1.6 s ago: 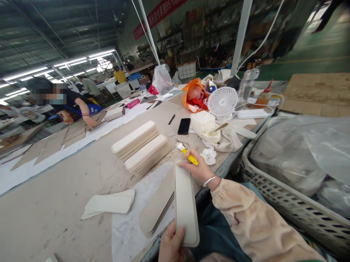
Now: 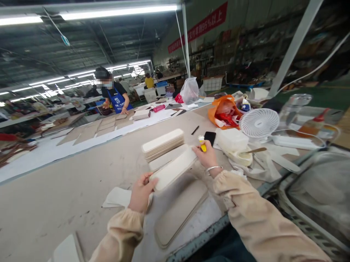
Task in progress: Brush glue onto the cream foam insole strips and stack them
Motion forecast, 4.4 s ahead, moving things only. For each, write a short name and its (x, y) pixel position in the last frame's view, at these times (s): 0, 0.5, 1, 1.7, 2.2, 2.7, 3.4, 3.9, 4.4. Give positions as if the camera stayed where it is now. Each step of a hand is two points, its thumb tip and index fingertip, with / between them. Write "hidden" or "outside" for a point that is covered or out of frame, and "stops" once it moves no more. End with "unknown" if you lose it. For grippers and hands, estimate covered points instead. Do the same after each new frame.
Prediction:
yellow-handled glue brush: (202, 145) (193, 141) (205, 176) (180, 209) (207, 182) (181, 221) (202, 198) (183, 216) (212, 186)
cream insole with foam and backing: (174, 170) (168, 158) stops
left hand: (157, 178)/(154, 174) (153, 161)/(147, 160) (164, 236)/(155, 215) (168, 242)/(158, 216) (169, 241)/(160, 216) (170, 242)/(159, 216) (171, 244)/(160, 216) (171, 242)/(162, 217) (171, 241)/(163, 217)
right hand: (194, 148)/(201, 146) (186, 143)/(189, 141) (206, 176)/(203, 176) (179, 205)/(180, 209) (207, 180)/(205, 183) (179, 221)/(179, 224) (203, 202)/(202, 203) (181, 215)/(182, 218) (209, 184)/(209, 187)

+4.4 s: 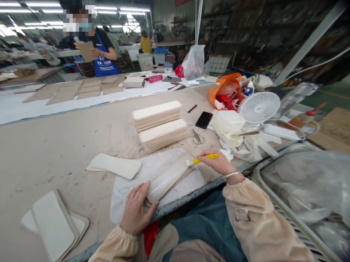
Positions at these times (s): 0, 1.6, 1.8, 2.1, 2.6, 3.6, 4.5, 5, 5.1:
yellow-handled glue brush: (201, 159) (192, 162) (193, 160) (193, 158) (196, 156) (216, 145) (221, 142) (209, 147) (208, 148)
cream foam insole strip: (116, 165) (116, 165) (116, 165) (116, 165) (116, 165) (116, 165) (118, 165) (167, 161) (169, 163)
left hand: (155, 202)/(150, 182) (155, 203)/(149, 182) (155, 203)/(149, 182) (155, 202)/(150, 182) (155, 202)/(150, 182) (144, 195)/(139, 179) (126, 172)/(126, 171) (140, 173)/(138, 172) (145, 175)/(143, 175)
right hand: (199, 158)/(198, 160) (191, 158)/(191, 161) unknown

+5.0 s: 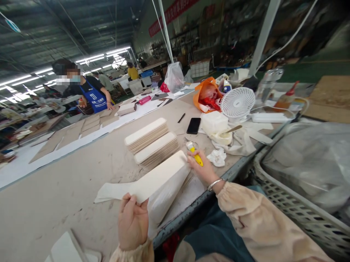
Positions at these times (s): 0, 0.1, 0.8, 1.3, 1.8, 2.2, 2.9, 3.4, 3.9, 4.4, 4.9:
yellow-handled glue brush: (195, 154) (195, 155) (189, 163) (189, 162) (189, 162) (189, 162) (190, 161) (194, 155) (208, 148) (202, 150) (200, 150)
beige insole backing board: (165, 199) (165, 199) (165, 199) (165, 199) (165, 199) (165, 199) (165, 199) (169, 181) (187, 178) (194, 186) (194, 188)
cream foam insole strip: (160, 177) (162, 178) (168, 191) (168, 192) (168, 192) (167, 191) (168, 191) (169, 180) (187, 178) (194, 186) (194, 188)
left hand: (134, 195)/(133, 195) (140, 196)/(139, 196) (154, 213)/(152, 219) (154, 213)/(151, 214) (155, 213)/(150, 207) (155, 212)/(150, 207) (151, 207)/(144, 201) (152, 186)/(146, 177) unknown
right hand: (189, 159)/(193, 157) (189, 160)/(194, 157) (182, 169)/(185, 165) (184, 169)/(186, 165) (183, 169)/(187, 163) (183, 170)/(186, 164) (184, 169)/(187, 164) (186, 165)/(192, 159) (200, 153)/(207, 152) (195, 157)/(203, 153) (193, 157)/(200, 154)

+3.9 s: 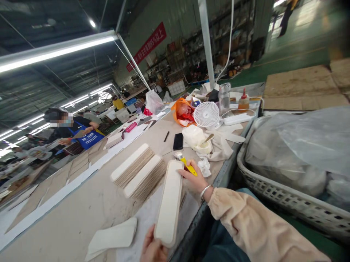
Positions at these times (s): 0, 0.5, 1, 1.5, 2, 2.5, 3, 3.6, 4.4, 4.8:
yellow-handled glue brush: (186, 164) (183, 168) (182, 168) (182, 168) (179, 174) (175, 185) (176, 186) (174, 180) (160, 154) (162, 153)
beige insole backing board: (170, 203) (181, 208) (182, 210) (182, 208) (168, 218) (159, 219) (159, 219) (161, 213) (139, 178) (143, 175)
cream foam insole strip: (170, 202) (181, 208) (182, 210) (181, 208) (168, 217) (158, 218) (158, 218) (160, 212) (139, 178) (143, 174)
right hand: (180, 171)/(188, 168) (177, 177)/(184, 170) (177, 176)/(183, 171) (177, 176)/(184, 171) (175, 184)/(178, 178) (174, 193)/(174, 189) (174, 193)/(174, 189) (169, 189)/(177, 184) (155, 158)/(158, 156) (157, 158)/(160, 156)

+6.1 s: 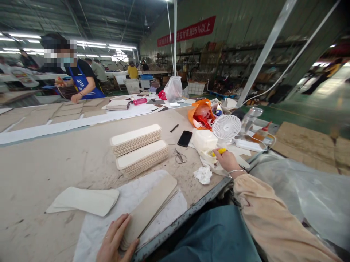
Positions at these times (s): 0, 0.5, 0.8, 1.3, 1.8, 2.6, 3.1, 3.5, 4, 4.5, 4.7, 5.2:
yellow-handled glue brush: (218, 152) (230, 154) (238, 156) (147, 209) (144, 209) (180, 175) (146, 216) (164, 196) (181, 178) (174, 182) (175, 180) (186, 175)
left hand: (134, 238)/(131, 216) (133, 238)/(130, 217) (132, 242)/(127, 215) (132, 243)/(121, 213) (132, 242)/(120, 213) (132, 241)/(122, 213) (132, 242)/(123, 213) stops
right hand: (215, 150)/(217, 157) (230, 148)/(229, 158) (240, 148)/(234, 154) (147, 203)/(147, 208) (146, 201)/(151, 215) (178, 172)/(179, 179) (143, 211)/(145, 217) (162, 192)/(168, 205) (179, 176)/(183, 187) (173, 178)/(174, 184) (173, 177)/(174, 184) (186, 170)/(188, 181)

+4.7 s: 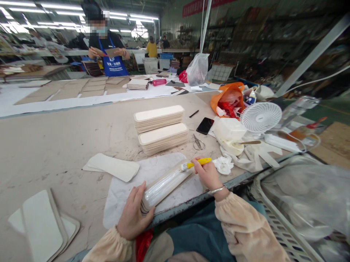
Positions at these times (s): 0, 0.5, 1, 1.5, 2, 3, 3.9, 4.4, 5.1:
yellow-handled glue brush: (195, 164) (208, 160) (212, 159) (222, 153) (224, 154) (212, 159) (207, 161) (216, 159) (217, 158)
cream foam insole strip: (113, 166) (113, 166) (113, 166) (113, 166) (114, 168) (180, 173) (183, 211) (161, 196) (195, 173)
left hand: (151, 205)/(145, 183) (150, 206)/(145, 183) (151, 208)/(145, 184) (134, 176)/(127, 170) (125, 175)/(125, 175) (151, 185)/(145, 185) (166, 210)/(184, 218) (150, 205)/(157, 205) (120, 182)/(118, 177)
right hand: (194, 160)/(193, 167) (209, 155)/(209, 167) (211, 155)/(208, 158) (224, 151)/(220, 151) (224, 153)/(219, 150) (201, 160)/(208, 160) (197, 168)/(203, 165) (207, 165)/(212, 164) (206, 162)/(213, 162)

